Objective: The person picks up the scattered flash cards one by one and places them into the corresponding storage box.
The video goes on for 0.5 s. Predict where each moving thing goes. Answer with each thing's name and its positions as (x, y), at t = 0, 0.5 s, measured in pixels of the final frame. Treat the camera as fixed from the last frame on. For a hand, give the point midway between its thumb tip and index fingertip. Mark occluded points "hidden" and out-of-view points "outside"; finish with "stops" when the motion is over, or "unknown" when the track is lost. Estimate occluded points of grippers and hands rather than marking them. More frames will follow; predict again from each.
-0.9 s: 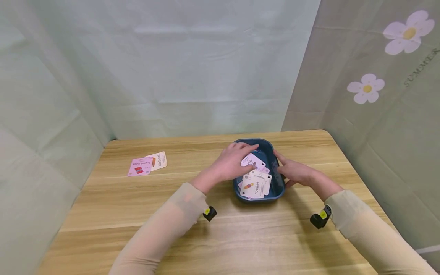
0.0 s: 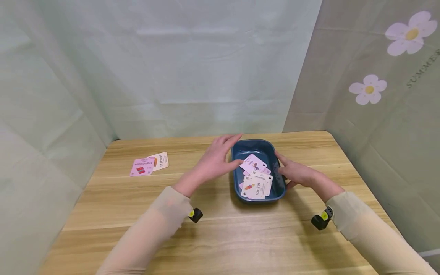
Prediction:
left hand: (235, 148) (217, 145)

